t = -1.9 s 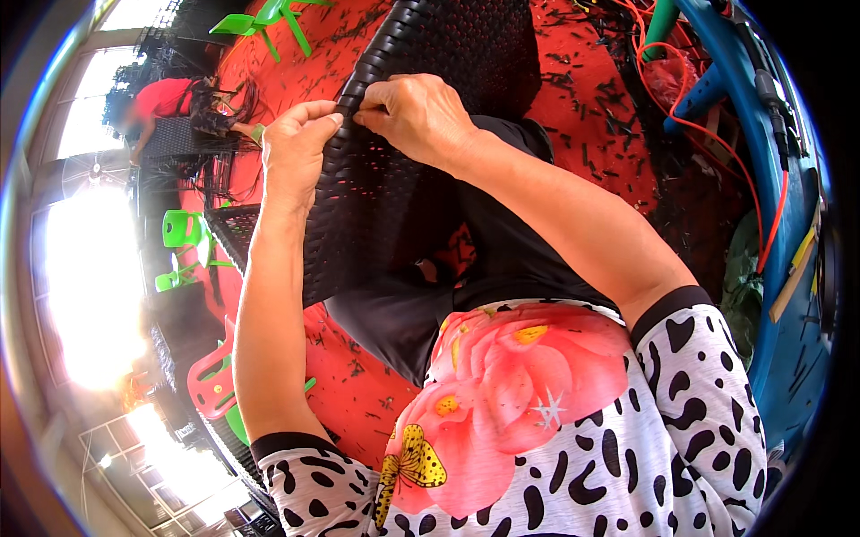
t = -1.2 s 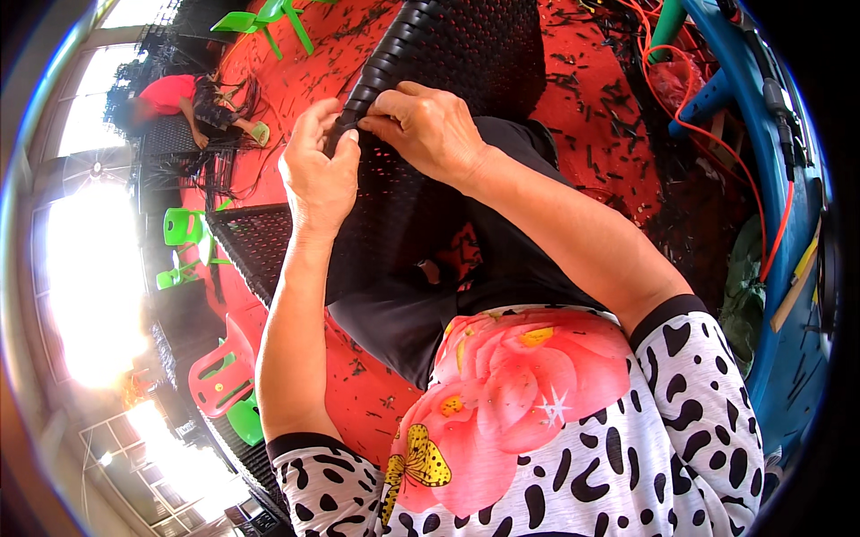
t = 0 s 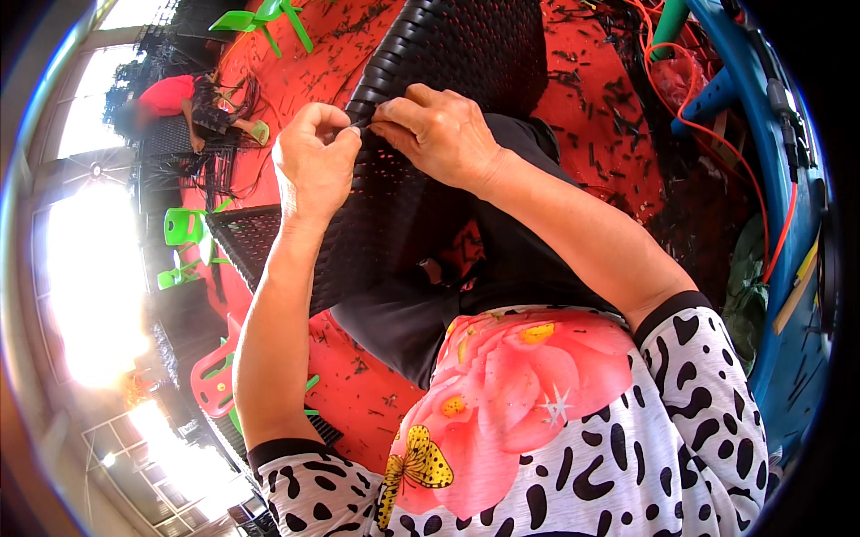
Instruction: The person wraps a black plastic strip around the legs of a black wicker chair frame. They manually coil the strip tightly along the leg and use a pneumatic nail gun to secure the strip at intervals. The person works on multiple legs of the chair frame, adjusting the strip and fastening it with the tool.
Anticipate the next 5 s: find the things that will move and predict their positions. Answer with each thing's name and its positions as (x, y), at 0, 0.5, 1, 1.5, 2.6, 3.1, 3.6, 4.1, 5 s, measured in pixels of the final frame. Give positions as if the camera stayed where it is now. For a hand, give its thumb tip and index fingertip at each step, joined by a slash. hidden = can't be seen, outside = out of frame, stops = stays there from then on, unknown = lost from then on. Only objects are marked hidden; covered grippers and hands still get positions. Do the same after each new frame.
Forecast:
left hand: (351, 129)/(344, 123) (353, 133)/(346, 121) (339, 123)/(330, 127) (341, 110)/(338, 118) (340, 117)/(340, 125) (345, 116)/(341, 123) (344, 115)/(338, 121) (342, 117)/(337, 116) (349, 120)/(345, 120)
right hand: (378, 134)/(388, 122) (373, 132)/(381, 118) (367, 124)/(376, 115) (359, 128)/(369, 119) (369, 149)/(368, 130) (371, 143)/(370, 125) (373, 153)/(367, 126) (356, 131)/(365, 125) (368, 145)/(374, 133)

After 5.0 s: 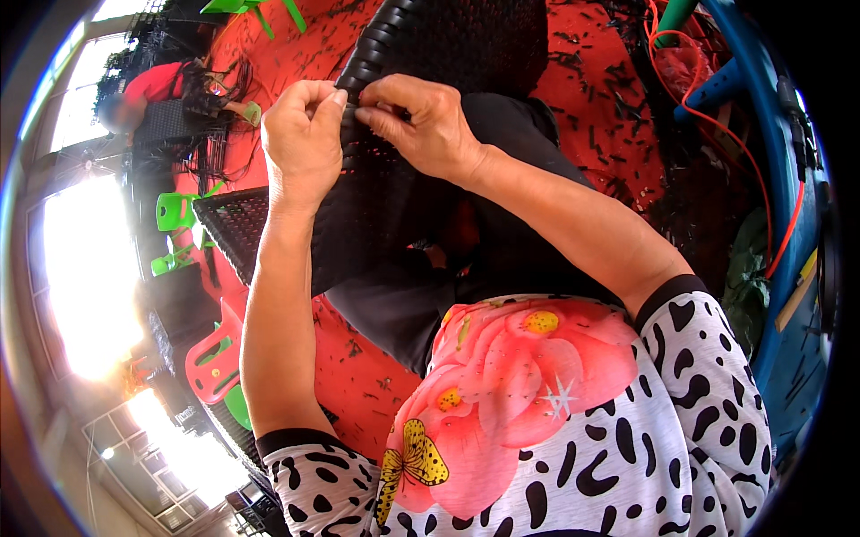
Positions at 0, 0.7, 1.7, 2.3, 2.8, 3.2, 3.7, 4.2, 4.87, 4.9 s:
left hand: (341, 91)/(336, 92) (339, 111)/(337, 103) (340, 104)/(332, 103) (341, 100)/(327, 94) (340, 99)/(313, 84) (340, 100)/(318, 86) (330, 117)/(319, 111) (338, 102)/(331, 88) stops
right hand: (360, 118)/(367, 105) (362, 117)/(367, 107) (379, 138)/(364, 107) (372, 87)/(361, 70) (361, 90)/(359, 66) (361, 94)/(354, 67) stops

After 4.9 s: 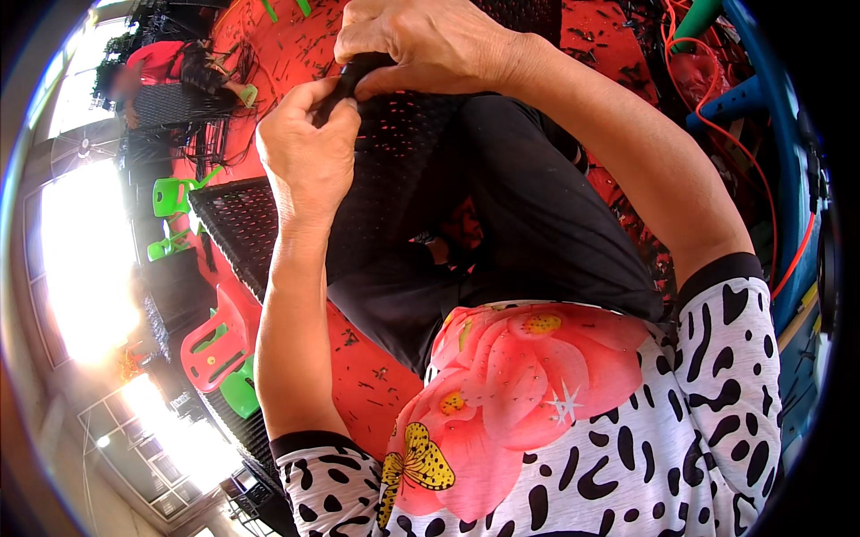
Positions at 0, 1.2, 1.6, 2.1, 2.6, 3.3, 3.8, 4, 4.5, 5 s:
black wicker chair frame: (396, 145) (386, 143) (387, 141) (391, 135) (453, 71) (462, 39) (429, 101) (423, 108) (414, 76) (425, 56)
gray pneumatic nail gun: hidden hidden hidden hidden hidden hidden hidden (578, 103) (487, 148) (490, 154)
left hand: (346, 96)/(342, 83) (339, 95)/(333, 83) (336, 93)/(327, 80) (338, 89)/(329, 77) (329, 89)/(325, 77) (343, 102)/(338, 89) (353, 82)/(344, 72) (365, 78)/(356, 71) stops
right hand: (367, 91)/(360, 58) (361, 78)/(349, 82) (361, 74)/(346, 83) (432, 56)/(415, 41) (706, 184)/(712, 164) unknown

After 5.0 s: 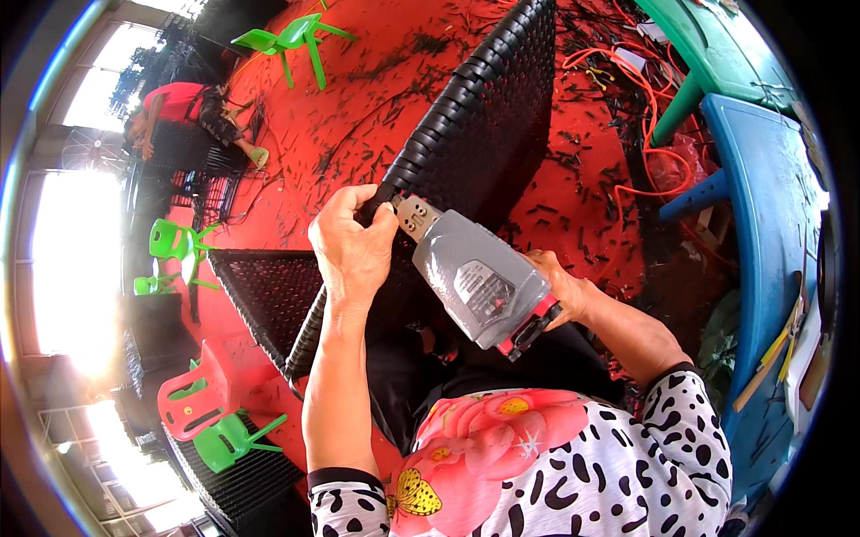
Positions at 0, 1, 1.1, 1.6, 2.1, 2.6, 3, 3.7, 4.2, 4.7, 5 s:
black wicker chair frame: (437, 188) (429, 192) (430, 191) (426, 202) (422, 220) (434, 214) (431, 227) (377, 295) (354, 318) (333, 329) (329, 326)
gray pneumatic nail gun: (481, 278) (491, 272) (491, 270) (497, 273) (513, 258) (748, 180) (772, 150) (759, 143) (737, 214) stops
black plastic strip: (296, 392) (296, 392) (296, 392) (296, 392) (296, 392) (296, 392) (296, 392) (296, 392) (310, 388) (336, 370) (348, 369)
left hand: (383, 206)/(374, 192) (380, 210)/(374, 192) (379, 213)/(372, 192) (383, 225)/(329, 164) (377, 220)/(332, 159) (390, 195)/(372, 173) (396, 174)/(366, 136) (249, 339)/(256, 314) (310, 369)/(301, 364) (276, 370)/(269, 358) (276, 336)/(284, 338)
right hand: (511, 323)/(483, 255) (517, 311)/(490, 269) (517, 313)/(491, 273) (509, 313)/(486, 273) (522, 311)/(512, 280) (727, 201)/(731, 173) (765, 158)/(777, 129) (762, 142)/(767, 113) (503, 233)/(473, 207) (333, 358)/(314, 336) (334, 360)/(317, 335)

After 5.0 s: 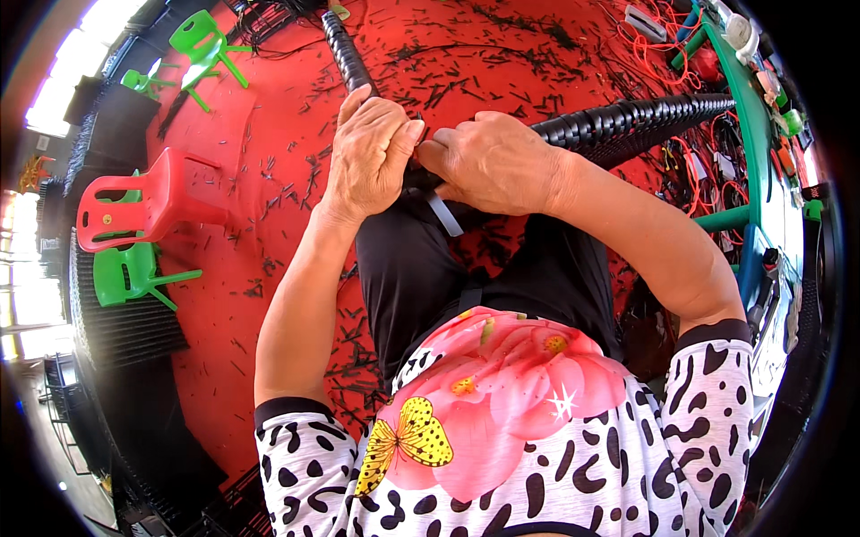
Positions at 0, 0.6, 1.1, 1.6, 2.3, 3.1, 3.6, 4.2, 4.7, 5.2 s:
black wicker chair frame: (484, 154) (462, 167) (465, 174) (467, 172) (469, 176) (451, 180) (456, 183) (457, 178) (473, 183) (486, 180)
black plastic strip: (445, 216) (448, 237) (471, 240) (472, 230) (478, 236) (454, 225) (451, 230) (428, 151) (451, 123) (441, 121)
left hand: (417, 121)/(405, 134) (401, 131)/(407, 132) (417, 136)/(419, 135) (422, 121)/(424, 113) (419, 123)/(425, 120) (410, 116)/(425, 112) (408, 120)/(423, 114) (396, 200)/(407, 170) (419, 216)/(408, 166) (430, 199)/(416, 153)
right hand: (439, 196)/(443, 158) (437, 215)/(419, 173) (454, 214)/(440, 174) (444, 204)/(441, 183) (458, 209)/(438, 186) (453, 240)/(457, 229) (442, 243)/(453, 231) (408, 178)/(420, 162) (428, 135)/(437, 139) (431, 132)/(429, 125)

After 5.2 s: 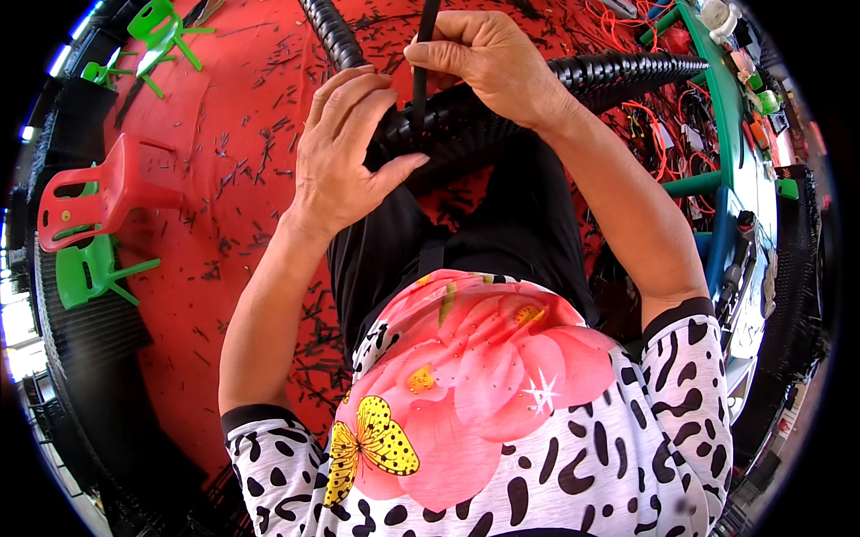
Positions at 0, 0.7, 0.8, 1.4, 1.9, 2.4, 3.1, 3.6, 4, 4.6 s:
black plastic strip: (423, 60) (390, 65) (360, 77) (394, 106) (390, 106) (387, 89) (385, 66) (400, 90) (396, 94) (398, 112)
left hand: (409, 144)/(397, 91) (429, 138)/(405, 116) (424, 134)/(406, 122) (416, 144)/(392, 108) (416, 137)/(361, 82) (426, 145)/(397, 103) (414, 136)/(408, 100) (409, 136)/(412, 104) (414, 141)/(420, 111) (402, 154)/(415, 127)
right hand: (412, 71)/(409, 67) (388, 100)/(412, 89) (378, 104)/(398, 90) (455, 145)/(430, 127) (440, 144)/(422, 126) (451, 155)/(438, 126) (401, 88)/(384, 69) (400, 76)/(393, 75) (412, 88)/(388, 88) (415, 106)/(389, 105)

